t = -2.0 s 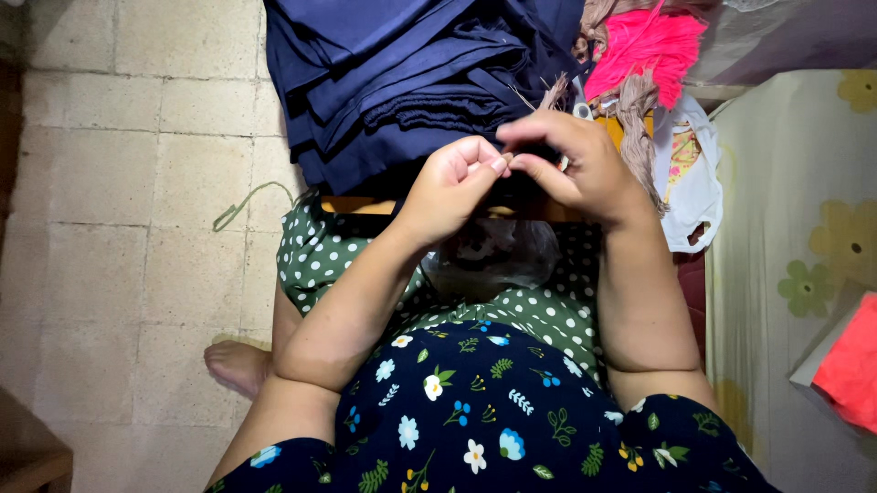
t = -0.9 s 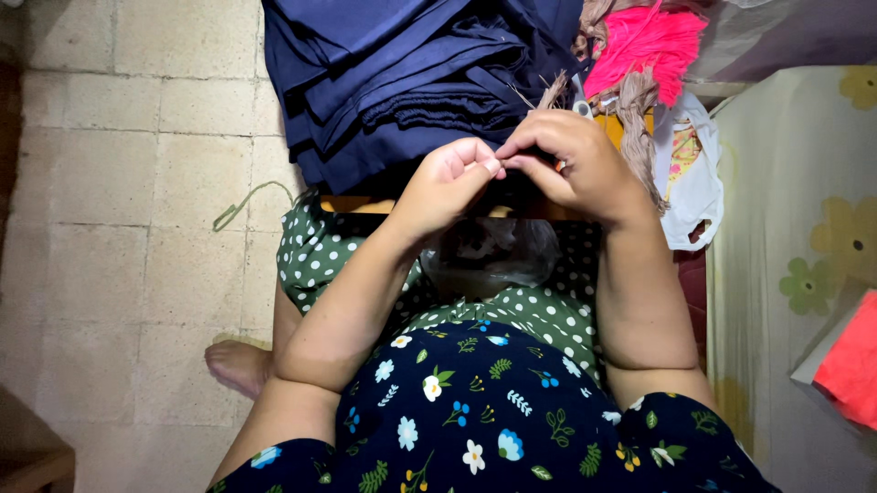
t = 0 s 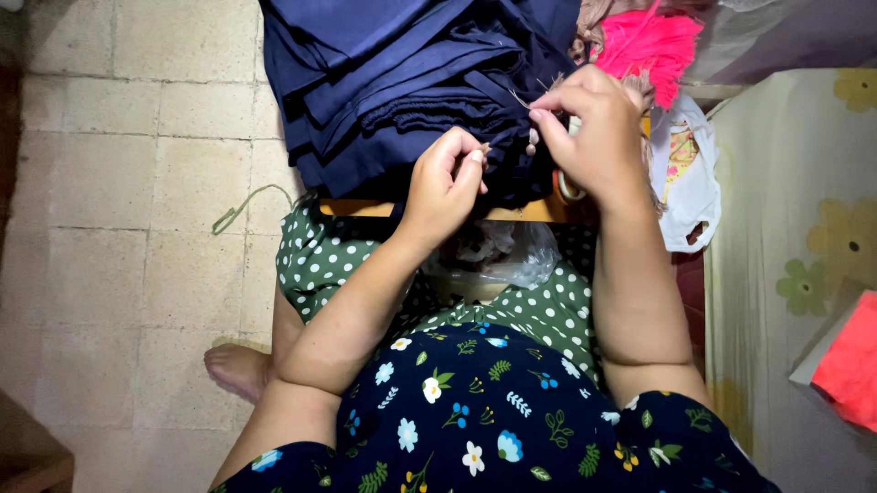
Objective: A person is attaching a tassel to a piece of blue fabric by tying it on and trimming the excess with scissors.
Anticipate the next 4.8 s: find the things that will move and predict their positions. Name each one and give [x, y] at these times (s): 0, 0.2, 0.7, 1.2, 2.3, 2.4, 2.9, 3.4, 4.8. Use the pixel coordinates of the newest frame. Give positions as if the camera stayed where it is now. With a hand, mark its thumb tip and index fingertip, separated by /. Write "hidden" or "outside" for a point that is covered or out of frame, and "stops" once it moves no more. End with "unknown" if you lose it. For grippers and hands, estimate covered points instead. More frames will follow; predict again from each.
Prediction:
beige thread tassel: [485, 148] [485, 148] [494, 156] [503, 163] [494, 159] [490, 151] [492, 156] [484, 144] [500, 149]
left hand: [475, 155]/[477, 168] [474, 155]/[478, 165] [490, 143]/[489, 151] [493, 165]/[494, 176] [487, 158]/[491, 169] [482, 153]/[488, 163] [483, 157]/[491, 164] [474, 147]/[477, 157] [493, 151]/[497, 147]
right hand: [533, 113]/[534, 110] [545, 124]/[549, 130] [484, 149]/[481, 149] [484, 111]/[485, 114] [499, 158]/[497, 147] [509, 159]/[515, 147] [487, 150]/[486, 105] [499, 168]/[484, 164] [504, 149]/[508, 138]

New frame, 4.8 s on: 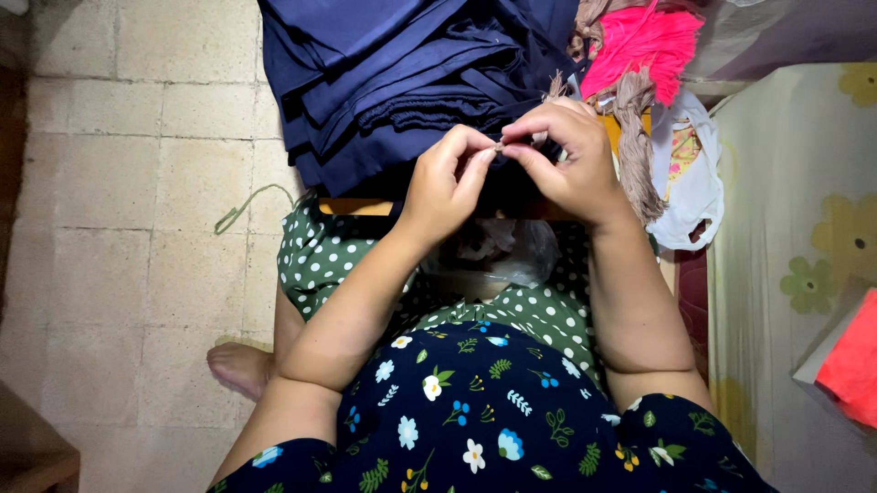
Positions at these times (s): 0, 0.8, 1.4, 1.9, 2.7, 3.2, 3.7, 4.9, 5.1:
navy blue fabric strap: [504, 155] [501, 161] [498, 164] [496, 158] [492, 147] [497, 144] [501, 142] [501, 136] [498, 143]
left hand: [490, 148]/[495, 144] [487, 152]/[481, 161] [488, 151]/[484, 165] [493, 160]/[488, 168] [474, 146]/[477, 150] [493, 162]/[493, 166] [478, 146]/[482, 153] stops
right hand: [502, 146]/[505, 134] [495, 149]/[495, 144] [504, 151]/[507, 153] [504, 152]/[501, 154] [491, 160]/[491, 160] [497, 153]/[497, 157] [497, 150]/[507, 140] [498, 143]/[507, 132] [489, 155]/[496, 147]

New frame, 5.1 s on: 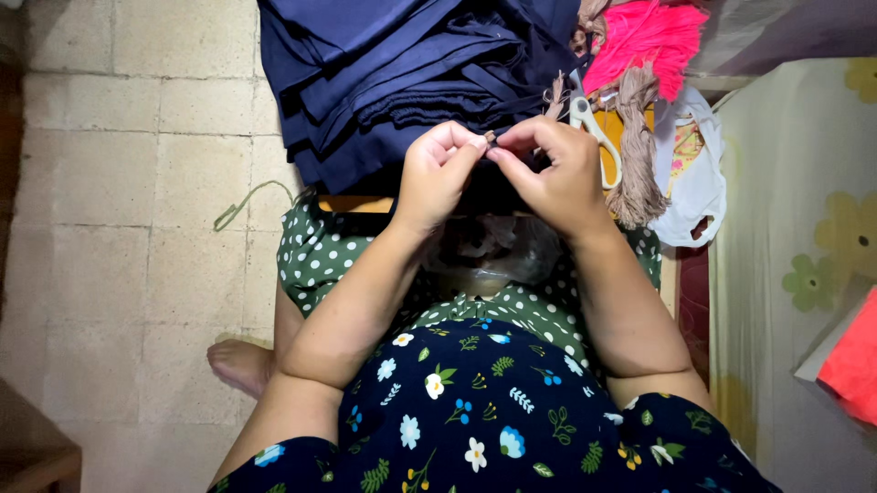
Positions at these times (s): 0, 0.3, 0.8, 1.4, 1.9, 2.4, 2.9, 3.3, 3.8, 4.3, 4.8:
beige thread tassel: [489, 137] [491, 137] [490, 139] [500, 127] [495, 133] [505, 155] [504, 153] [498, 151] [491, 148] stops
navy blue fabric strap: [499, 140] [502, 146] hidden hidden hidden hidden hidden hidden [494, 176] stops
left hand: [480, 141]/[482, 148] [480, 137]/[485, 142] [489, 142]/[493, 148] [507, 144]/[486, 136] [489, 126]/[491, 137] [510, 151]/[510, 147] [501, 142]/[500, 143] [495, 139]/[494, 141] [489, 135]/[494, 140] stops
right hand: [490, 152]/[497, 145] [485, 157]/[494, 142] [494, 136]/[490, 142] [517, 117]/[515, 120] [509, 119]/[506, 124] [512, 134]/[514, 132] [505, 139]/[508, 141] [501, 144]/[510, 146] [496, 144]/[491, 139] [530, 114]/[513, 115] [498, 143]/[496, 120]

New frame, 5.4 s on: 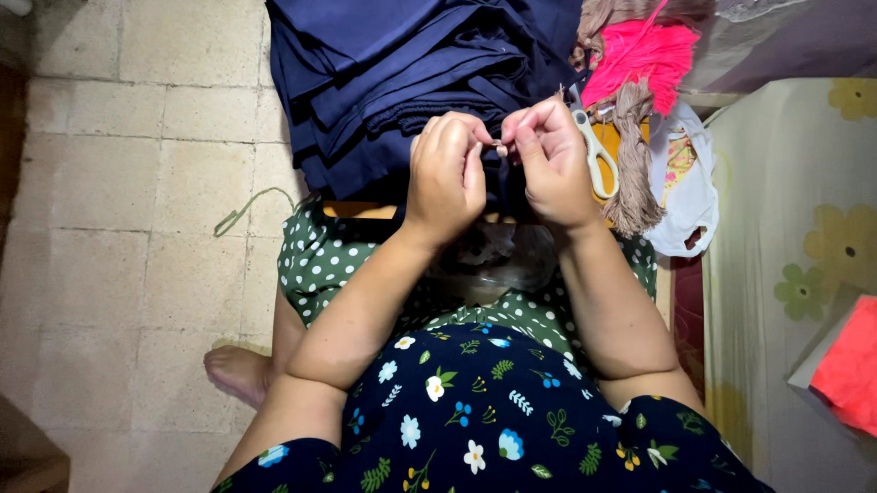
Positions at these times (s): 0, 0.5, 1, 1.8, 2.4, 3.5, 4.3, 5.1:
beige thread tassel: [500, 148] [491, 144] [497, 144] [495, 166] [495, 149] [505, 129] [531, 129] [481, 87]
navy blue fabric strap: [503, 181] [488, 173] [473, 187] [487, 192] [473, 189] [493, 155] [486, 147] [463, 193]
left hand: [477, 140]/[477, 154] [485, 128]/[492, 131] [490, 141]/[488, 145] [494, 142]/[492, 148] [489, 138]/[492, 141] [492, 162]/[485, 110] [497, 156]/[493, 145] [472, 128]/[476, 142]
right hand: [524, 122]/[523, 134] [506, 129]/[508, 140] [517, 125]/[520, 130] [503, 140]/[506, 147] [522, 127]/[518, 127] [500, 151]/[502, 131] [563, 88]/[561, 85] [536, 151]/[552, 111]

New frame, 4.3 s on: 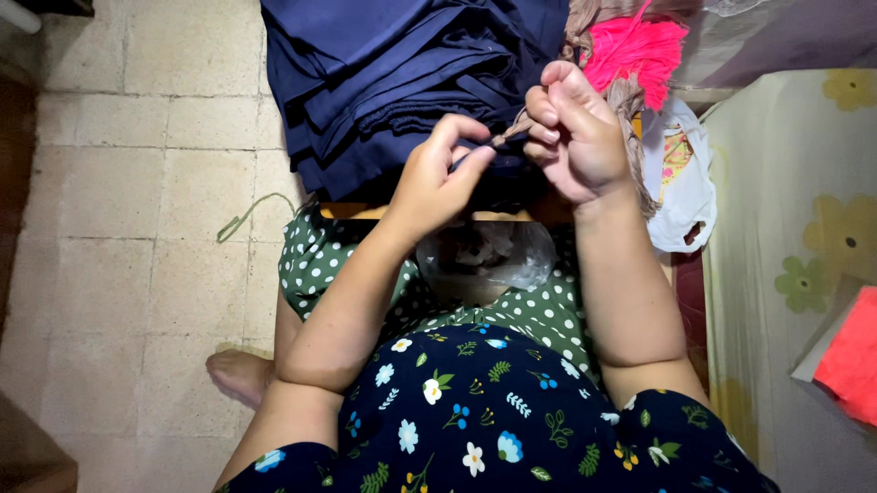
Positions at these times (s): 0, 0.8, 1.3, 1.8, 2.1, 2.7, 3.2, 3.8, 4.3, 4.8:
beige thread tassel: [521, 126] [471, 87] [496, 108] [491, 111] [494, 119] [501, 156] [502, 155] [505, 163] [501, 147] [492, 145]
navy blue fabric strap: [477, 145] [457, 192] [474, 195] [467, 201] [463, 214] [476, 224] [483, 222] [485, 236] [480, 235] [476, 233]
left hand: [488, 154]/[484, 143] [464, 127]/[468, 141] [481, 146]/[492, 165] [488, 141]/[491, 169] [486, 164]/[495, 172] [504, 180]/[508, 192] [503, 172]/[523, 187] [520, 197]/[524, 198] [512, 191]/[525, 194] [502, 181]/[515, 193]
right hand: [551, 85]/[548, 82] [528, 149]/[543, 109] [488, 131]/[504, 90] [486, 146]/[502, 95] [541, 85]/[562, 65] [485, 139]/[483, 143] [496, 131]/[492, 129] [500, 136]/[498, 136] [584, 139]/[590, 135] [582, 161]/[605, 134]

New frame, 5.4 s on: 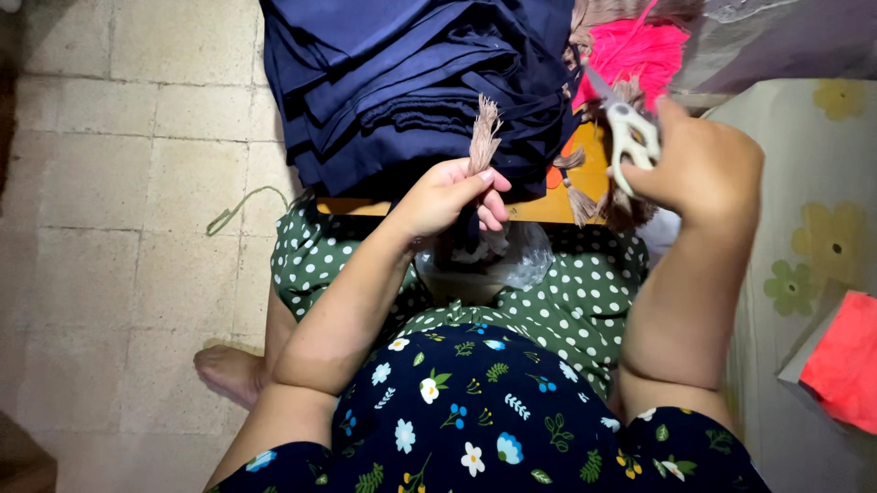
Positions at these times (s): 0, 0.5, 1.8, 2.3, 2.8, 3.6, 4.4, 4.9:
beige thread tassel: [482, 137] [465, 136] [495, 179] [457, 167] [453, 129] [493, 122] [561, 21] [554, 15]
white-handled scissors: [623, 123] [573, 193] [545, 217] [565, 207] [572, 129] stops
navy blue fabric strap: [465, 230] [444, 229] hidden hidden [452, 207] [490, 184] [549, 78] [534, 66]
left hand: [492, 174]/[505, 190] [470, 172]/[485, 187] [489, 206]/[510, 222] [467, 183]/[484, 187] [457, 153]/[476, 133] [499, 143]/[514, 116] [476, 142]/[485, 131] [476, 142]/[483, 138]
right hand: [633, 170]/[659, 129] [593, 242]/[563, 194] [560, 260]/[536, 219] [597, 251]/[556, 231] [565, 184]/[580, 132] [487, 188]/[488, 189] [563, 66]/[581, 62] [508, 122]/[508, 117]

